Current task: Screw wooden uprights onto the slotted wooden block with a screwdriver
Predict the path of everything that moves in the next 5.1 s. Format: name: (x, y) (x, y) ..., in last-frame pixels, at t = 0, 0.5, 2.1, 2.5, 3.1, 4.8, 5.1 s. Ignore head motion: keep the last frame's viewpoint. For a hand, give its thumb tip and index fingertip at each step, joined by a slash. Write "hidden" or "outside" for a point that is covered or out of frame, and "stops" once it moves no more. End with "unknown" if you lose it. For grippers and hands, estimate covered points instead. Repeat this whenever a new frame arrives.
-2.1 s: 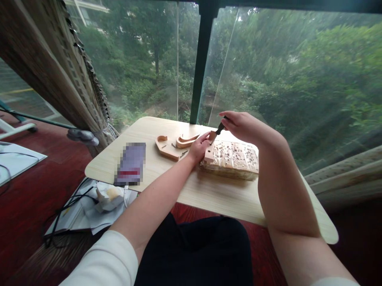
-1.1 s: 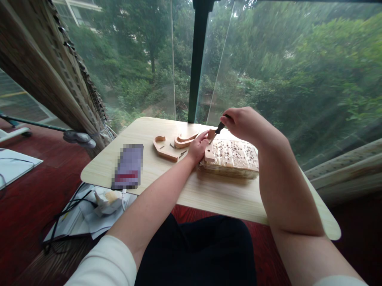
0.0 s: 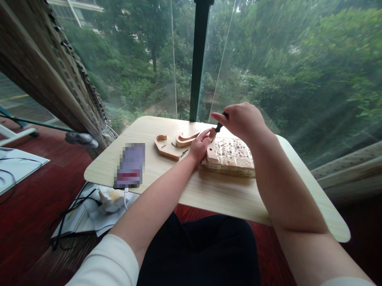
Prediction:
right hand: (214, 116)/(220, 119) (211, 117)/(216, 118) (213, 113)/(207, 111) (213, 114)/(211, 110) (209, 116)/(214, 117) (207, 117)/(207, 115) (208, 115)/(211, 115)

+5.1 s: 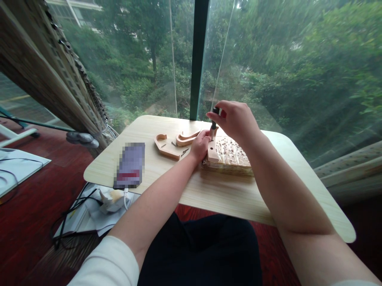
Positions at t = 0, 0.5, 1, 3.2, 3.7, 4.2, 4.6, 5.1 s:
black-handled screwdriver: (214, 122) (217, 124) (233, 108) (220, 130) (223, 129) (224, 128) (225, 129) (242, 120)
small dark screw: (186, 150) (186, 150) (186, 150) hidden hidden (209, 140) stops
right hand: (209, 113)/(212, 113) (210, 112)/(215, 114) (235, 89)/(240, 95) (223, 124)/(231, 127) (225, 123)/(234, 127) (228, 123)/(235, 127) (229, 124)/(235, 127) (251, 112)/(252, 118)

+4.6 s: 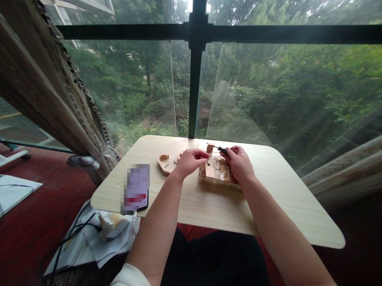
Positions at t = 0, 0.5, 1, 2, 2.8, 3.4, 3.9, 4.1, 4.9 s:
black-handled screwdriver: (222, 150) (236, 144) (218, 144) (214, 146) (214, 143) (219, 146) (218, 153) (223, 154) (215, 149)
left hand: (208, 159)/(210, 157) (213, 165)/(212, 161) stops
right hand: (225, 146)/(230, 148) (242, 138)/(244, 141) (215, 133)/(212, 132) (210, 137)/(206, 132) (212, 134)/(208, 131) (218, 137)/(220, 141) (218, 148)/(220, 152) (223, 151)/(224, 152) (213, 141)/(214, 144)

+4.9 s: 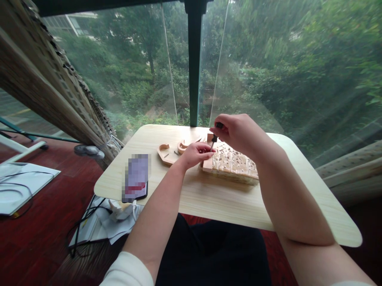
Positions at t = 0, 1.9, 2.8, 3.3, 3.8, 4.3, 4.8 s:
left hand: (215, 154)/(215, 152) (216, 153)/(215, 151) (214, 154)/(216, 151) (214, 154)/(216, 151) (207, 154)/(215, 150) (211, 154)/(216, 152) (211, 155)/(215, 153)
right hand: (214, 129)/(215, 131) (221, 122)/(222, 129) (219, 121)/(213, 121) (223, 125)/(218, 126) (209, 126)/(210, 126) stops

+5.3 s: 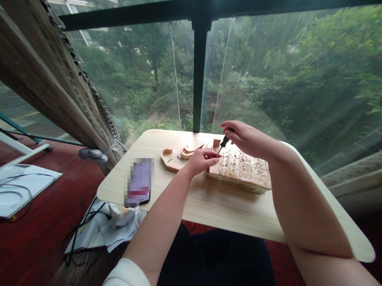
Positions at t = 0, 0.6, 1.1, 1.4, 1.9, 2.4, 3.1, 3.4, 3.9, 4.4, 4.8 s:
black-handled screwdriver: (224, 141) (218, 140) (214, 138) (220, 139) (220, 140) (220, 139) (227, 141) (229, 141) (228, 141) (231, 142) (232, 142)
left hand: (219, 159)/(220, 157) (222, 154)/(217, 154) (222, 153)/(220, 158) (220, 153)/(218, 157) (220, 159)/(219, 155) (211, 158)/(218, 155) stops
right hand: (222, 132)/(217, 127) (217, 130)/(213, 126) (217, 137)/(204, 123) (219, 134)/(215, 129) (218, 134)/(216, 130) (221, 130)/(215, 126) (225, 130)/(224, 130) (230, 134)/(230, 136) (232, 131)/(226, 130) (233, 130)/(232, 134) (235, 132)/(235, 139)

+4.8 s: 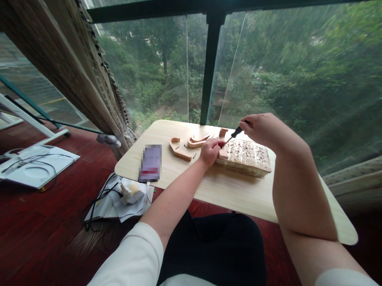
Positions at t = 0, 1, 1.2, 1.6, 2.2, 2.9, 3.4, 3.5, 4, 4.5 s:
right hand: (240, 123)/(240, 130) (242, 128)/(242, 124) (241, 127)/(241, 124) (242, 126)/(248, 130) unknown

